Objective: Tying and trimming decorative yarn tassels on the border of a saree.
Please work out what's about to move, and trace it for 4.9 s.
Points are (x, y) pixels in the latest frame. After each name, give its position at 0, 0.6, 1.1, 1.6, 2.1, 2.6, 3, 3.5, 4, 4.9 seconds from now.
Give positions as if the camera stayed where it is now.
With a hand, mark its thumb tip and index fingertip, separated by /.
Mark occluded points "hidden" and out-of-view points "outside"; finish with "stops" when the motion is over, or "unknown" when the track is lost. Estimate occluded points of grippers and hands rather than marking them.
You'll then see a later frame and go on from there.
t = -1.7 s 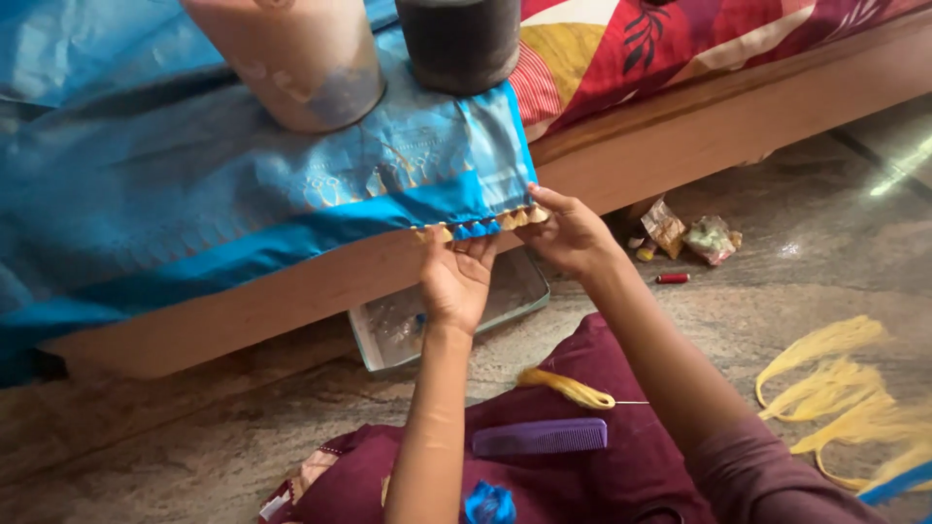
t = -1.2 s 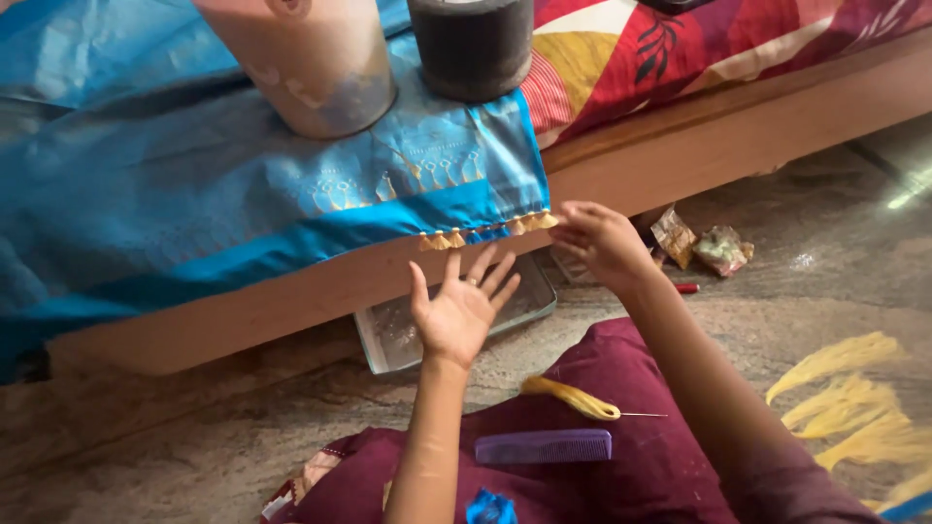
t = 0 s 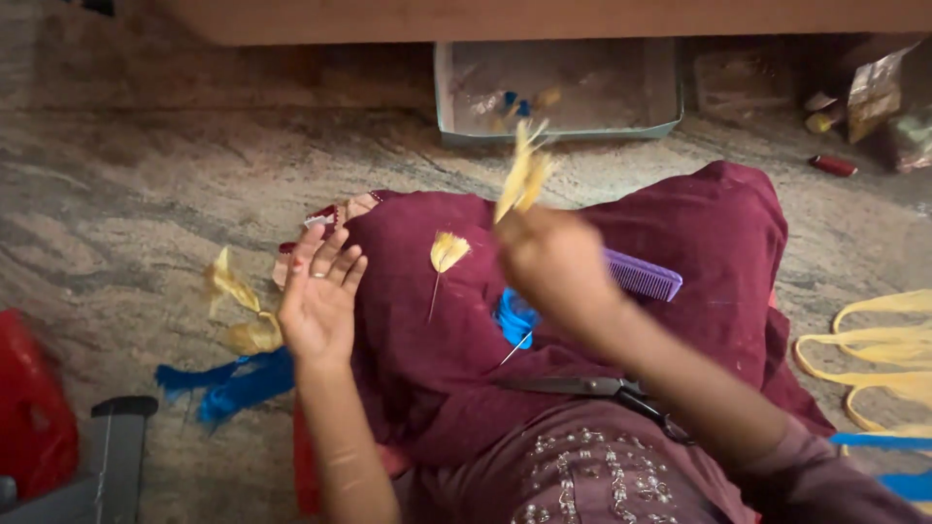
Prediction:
purple comb: (629, 272) (629, 272) (629, 272) (629, 272) (629, 272) (629, 272) (731, 369) (845, 225) outside (710, 328)
blue thread bundle: (514, 317) (514, 317) (514, 317) (519, 294) (647, 235) (742, 253) (884, 207) (898, 231) (868, 249) (680, 243)
long yellow thread bundle: (523, 175) (497, 298) stops
left hand: (297, 264)/(319, 228) (378, 257)/(386, 232) (445, 252)/(448, 235) (449, 240)/(451, 227) (612, 262)/(616, 238) (689, 232)/(696, 233) (771, 215)/(780, 216) (761, 280)/(769, 287) (724, 274)/(732, 280) (601, 236)/(609, 241)
right hand: (518, 250)/(514, 236) (505, 383)/(498, 376) (513, 373)/(500, 364) (525, 350)/(519, 345) (633, 248)/(634, 235) (599, 340)/(613, 319) (694, 424)/(685, 404) (791, 315)/(798, 300) (829, 271)/(828, 269) (753, 329)/(751, 332)

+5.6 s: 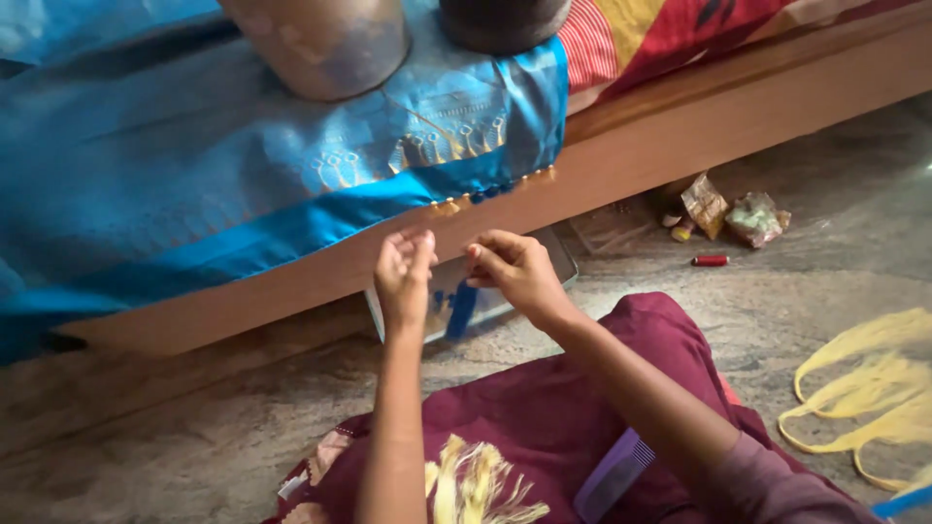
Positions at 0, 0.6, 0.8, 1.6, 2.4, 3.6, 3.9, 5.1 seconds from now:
blue thread bundle: (462, 309) (461, 271) (460, 261) (457, 282) (442, 270) (458, 256) (471, 268) (444, 182)
left hand: (431, 239)/(427, 229) (427, 216)/(435, 216) (426, 217)/(431, 217) (417, 215)/(427, 234) (423, 221)/(430, 221) (435, 217)/(451, 210) (438, 213)/(457, 211) (431, 203)/(459, 201)
right hand: (472, 258)/(466, 259) (448, 235)/(445, 229) (449, 234)/(446, 229) (445, 236)/(441, 235) (459, 235)/(468, 223) (439, 173)/(436, 171) (438, 176)/(436, 174) (452, 56)/(457, 61)

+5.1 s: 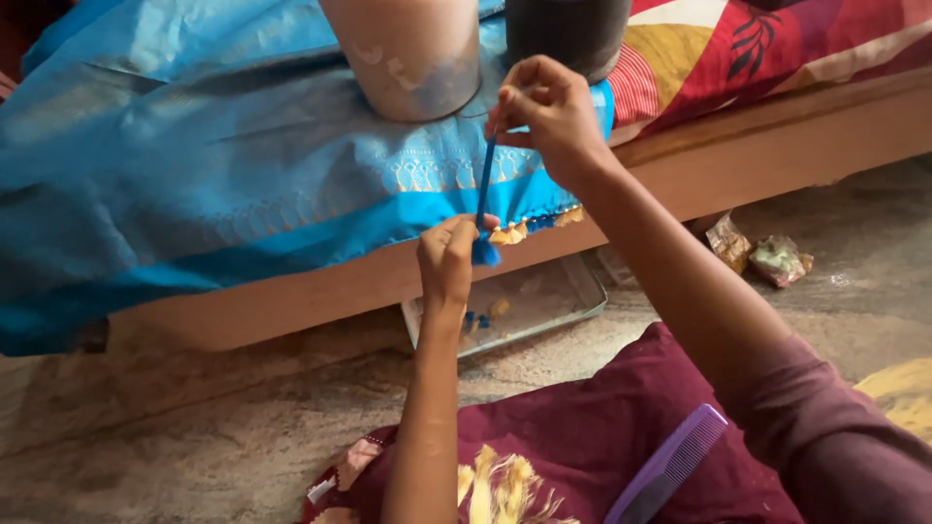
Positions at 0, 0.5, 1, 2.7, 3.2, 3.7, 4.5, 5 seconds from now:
purple comb: (668, 464) (668, 464) (668, 464) (668, 464) (668, 464) (668, 464) (638, 321) (577, 255)
blue thread bundle: (484, 204) (490, 178) (489, 276) (467, 252) (470, 259) (474, 262) (482, 268) (483, 260)
left hand: (469, 224)/(496, 222) (480, 231)/(478, 208) (475, 232)/(463, 240) (462, 235)/(470, 236) (462, 231)/(474, 233) (468, 228)/(480, 233) stops
right hand: (501, 88)/(505, 92) (520, 67)/(524, 72) (509, 338)/(504, 333) unknown

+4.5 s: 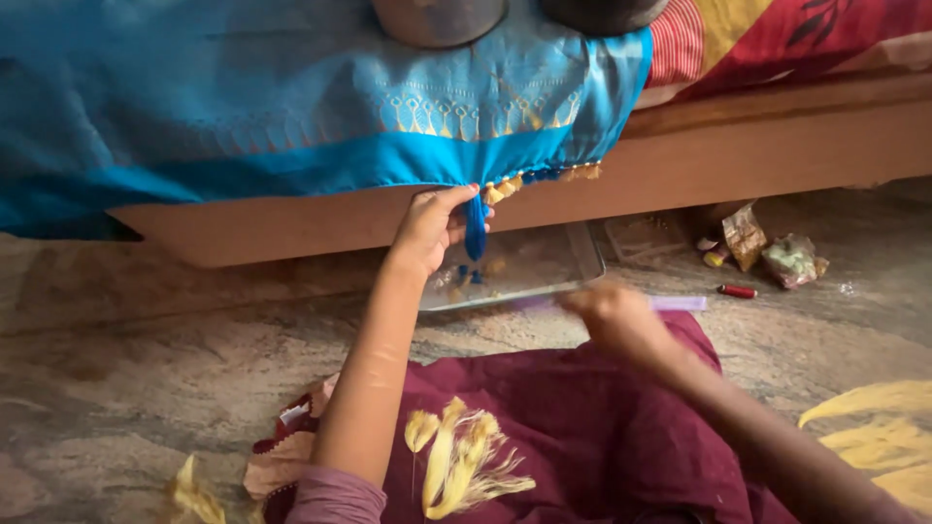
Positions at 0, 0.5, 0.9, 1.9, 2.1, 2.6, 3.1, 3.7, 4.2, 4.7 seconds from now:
purple comb: (626, 303) (572, 220) (580, 206) (589, 253) (578, 308) (582, 421) stops
blue thread bundle: (475, 227) (477, 220) (483, 235) (489, 236) (487, 241) (488, 256) (497, 251) (491, 249) (482, 243) (480, 242)
left hand: (470, 188)/(483, 193) (474, 191)/(484, 195) (481, 196)/(489, 201) (486, 199)/(494, 214) (486, 201)/(500, 212) (496, 230)/(502, 234) (488, 218)/(497, 227) (491, 214)/(488, 222) (483, 214)/(479, 212) (482, 213)/(475, 211)
right hand: (586, 306)/(559, 295) (537, 243)/(507, 223) (539, 235)/(513, 214) (530, 237)/(511, 233) (546, 277)/(533, 264) (512, 221)/(502, 219) (497, 231)/(482, 236) (572, 204)/(563, 192) (563, 159)/(559, 152) (549, 161)/(551, 134)

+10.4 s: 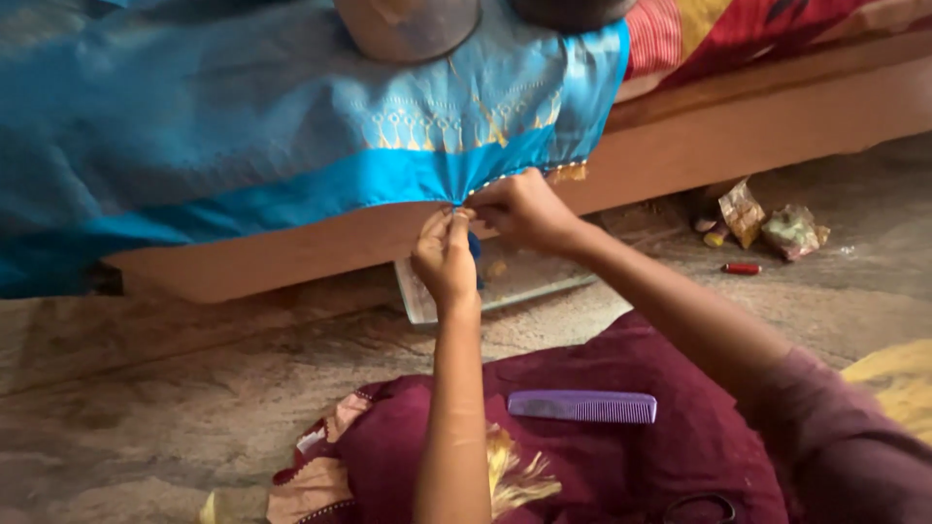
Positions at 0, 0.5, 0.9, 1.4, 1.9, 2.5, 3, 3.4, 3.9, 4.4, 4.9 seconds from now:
blue thread bundle: (473, 243) (463, 227) (462, 222) (467, 213) (473, 243) (464, 235) (464, 229) (466, 234) (485, 247) (490, 240) (490, 235)
left hand: (460, 216)/(470, 215) (470, 211)/(470, 209) (471, 209)/(469, 209) (469, 214)/(477, 211) (467, 215)/(479, 214) (471, 216)/(471, 215) (472, 220)/(474, 216) (477, 214)/(474, 215) (475, 213)/(475, 218) (484, 213)/(480, 211) (484, 211)/(483, 195)
right hand: (481, 217)/(471, 206) (443, 192)/(449, 189) (480, 205)/(473, 201) (502, 211)/(495, 204) (479, 221)/(470, 208) (458, 195)/(457, 191) (483, 214)/(477, 206) (499, 218)/(488, 207) (495, 215)/(493, 210) (492, 204)/(485, 207) (494, 196)/(490, 200)

